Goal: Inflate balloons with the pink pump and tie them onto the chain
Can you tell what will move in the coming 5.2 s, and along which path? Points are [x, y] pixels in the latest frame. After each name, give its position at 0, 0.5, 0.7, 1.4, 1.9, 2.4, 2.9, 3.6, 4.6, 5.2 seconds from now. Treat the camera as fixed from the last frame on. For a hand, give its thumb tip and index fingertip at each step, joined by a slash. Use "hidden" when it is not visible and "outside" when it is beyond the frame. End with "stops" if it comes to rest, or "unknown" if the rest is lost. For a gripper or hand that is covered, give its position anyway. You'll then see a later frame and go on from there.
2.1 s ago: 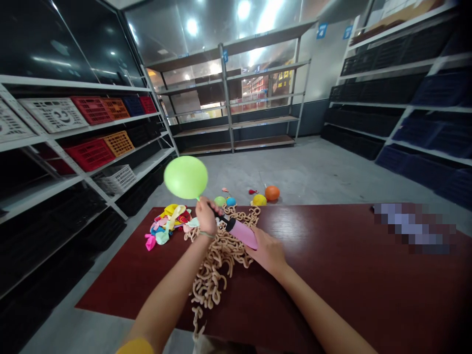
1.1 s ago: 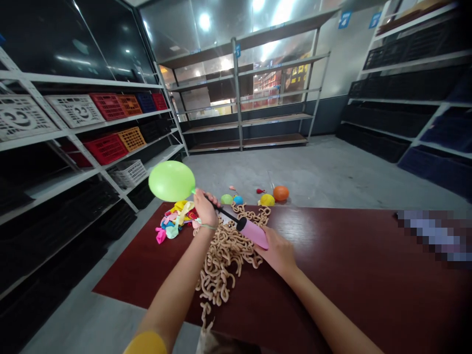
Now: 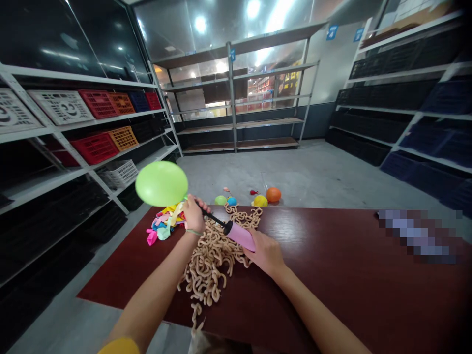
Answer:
bright green balloon: [162, 184] [199, 176] [165, 195] [157, 184] [187, 186] [156, 197] [183, 188] [222, 199] [237, 204] [234, 211]
pink hand pump: [238, 234] [243, 230] [238, 232] [240, 231] [247, 229] [244, 234] [240, 238] stops
tan link chain: [215, 256] [215, 256] [215, 256] [215, 256] [215, 256] [215, 256] [215, 256] [215, 256] [215, 256] [202, 271]
left hand: [193, 191]/[196, 199] [215, 197]/[220, 206] [193, 190]/[196, 197] [190, 192]/[193, 198] [217, 201]/[222, 207] [180, 207]/[186, 213] [198, 212]/[201, 225] [217, 227]/[217, 230] [214, 219]/[216, 228] [217, 222]/[218, 227]
right hand: [248, 245]/[247, 231] [251, 242]/[252, 228] [248, 243]/[248, 229] [249, 242]/[249, 228] [251, 241]/[254, 225] [253, 243]/[251, 228] [250, 245]/[247, 229] [218, 224]/[202, 217] [228, 223]/[217, 217] [202, 337]/[199, 322]

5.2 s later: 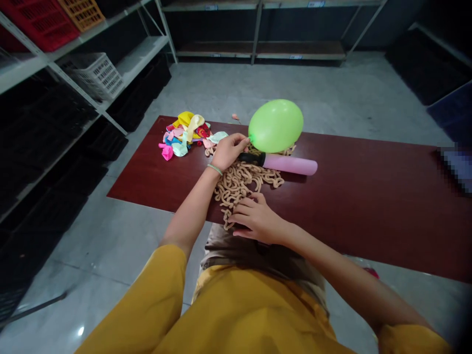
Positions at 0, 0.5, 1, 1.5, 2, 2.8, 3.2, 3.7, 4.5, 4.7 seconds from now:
bright green balloon: [276, 126] [277, 126] [271, 136] [255, 112] [251, 115] [250, 100] [250, 103] [246, 115] [252, 117] [250, 117]
left hand: [249, 139]/[247, 147] [250, 139]/[248, 146] [250, 140]/[249, 148] [243, 136]/[243, 137] [240, 132]/[241, 136] [245, 135]/[244, 139] [236, 131]/[236, 135] [242, 130]/[240, 131] [253, 139]/[250, 143] [252, 141]/[249, 147]
right hand: [234, 231]/[229, 222] [248, 195]/[248, 196] [267, 104]/[266, 109] [253, 126]/[251, 130] [257, 125]/[256, 127] [249, 133]/[253, 134] [254, 137]/[256, 138] [257, 133]/[259, 135] [261, 128]/[261, 130] [260, 128]/[257, 126]

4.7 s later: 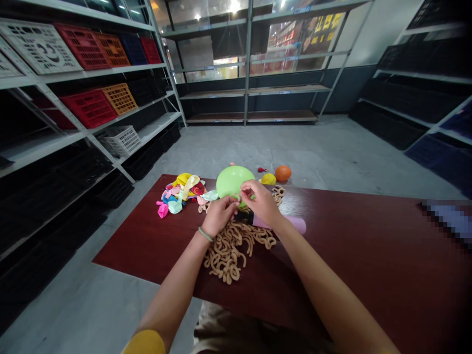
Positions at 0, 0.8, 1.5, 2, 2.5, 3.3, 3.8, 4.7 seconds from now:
left hand: [239, 203]/[237, 207] [244, 211]/[243, 213] [236, 200]/[238, 209] [236, 196]/[236, 204] [237, 198]/[235, 200] [232, 199]/[228, 200] [232, 202]/[230, 201] [228, 195]/[226, 196]
right hand: [243, 193]/[241, 191] [238, 201]/[232, 201] [242, 199]/[237, 201] [243, 196]/[242, 201] [242, 199]/[242, 203] [238, 199]/[236, 202] [239, 199]/[238, 201] [243, 197]/[241, 199]

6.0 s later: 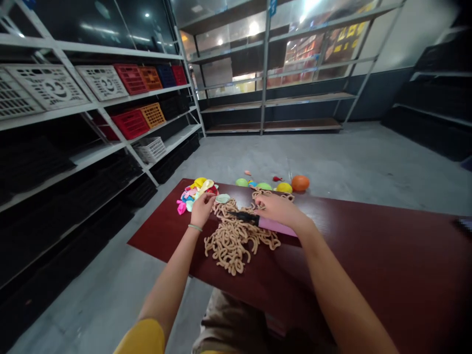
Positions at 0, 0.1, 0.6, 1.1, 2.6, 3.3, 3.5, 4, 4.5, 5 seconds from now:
pink hand pump: [271, 224] [269, 224] [268, 220] [279, 207] [276, 218] [268, 214] [266, 215] [268, 215] [275, 214] [278, 214]
pale mint balloon: [223, 199] [223, 199] [222, 196] hidden [235, 182] [232, 191] [230, 187] [234, 174] [242, 166] [248, 161]
right hand: [257, 210]/[258, 206] [255, 217]/[257, 210] [270, 229]/[265, 216] [279, 216]/[279, 196] [278, 226]/[278, 209] [273, 225]/[273, 207] [270, 226]/[270, 206] [272, 228]/[276, 213] [277, 226]/[281, 212] [276, 225]/[281, 212]

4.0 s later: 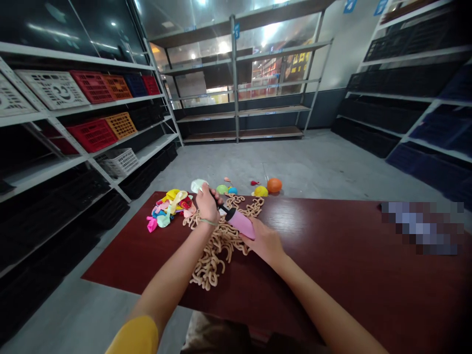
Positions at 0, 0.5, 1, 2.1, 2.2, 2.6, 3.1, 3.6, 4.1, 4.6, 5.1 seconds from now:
pink hand pump: [239, 221] [245, 220] [247, 219] [250, 218] [247, 218] [247, 219] [246, 219] [243, 219] [242, 220] [243, 220] [247, 218]
pale mint balloon: [198, 186] [204, 178] [208, 172] [211, 166] [215, 164] [191, 171] [178, 158] [173, 153] [174, 170] [195, 170] [192, 166]
left hand: [206, 179]/[209, 189] [223, 186]/[224, 195] [226, 185]/[227, 194] [226, 179]/[228, 189] [228, 181]/[229, 191] [218, 175]/[220, 185] [208, 171]/[209, 180] [203, 168]/[204, 176] [206, 173]/[209, 182] [221, 183]/[223, 194] [218, 176]/[219, 188]

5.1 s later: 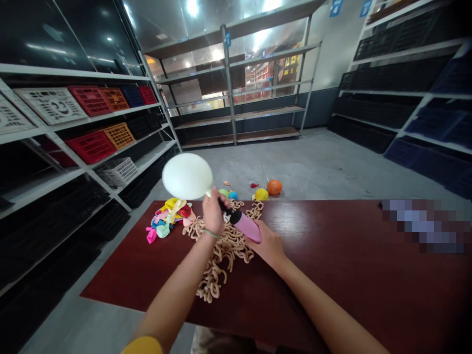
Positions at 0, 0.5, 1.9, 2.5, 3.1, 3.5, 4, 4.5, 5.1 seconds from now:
pale mint balloon: [187, 176] [188, 186] [161, 189] [197, 183] [147, 187] [192, 176] [162, 187] [161, 174] [188, 186]
left hand: [213, 185]/[215, 196] [218, 196]/[222, 201] [198, 191]/[202, 198] [225, 193]/[230, 201] [204, 179]/[206, 188] [218, 188]/[218, 199] [207, 178]/[210, 187] [195, 184]/[198, 194] [220, 186]/[225, 198]

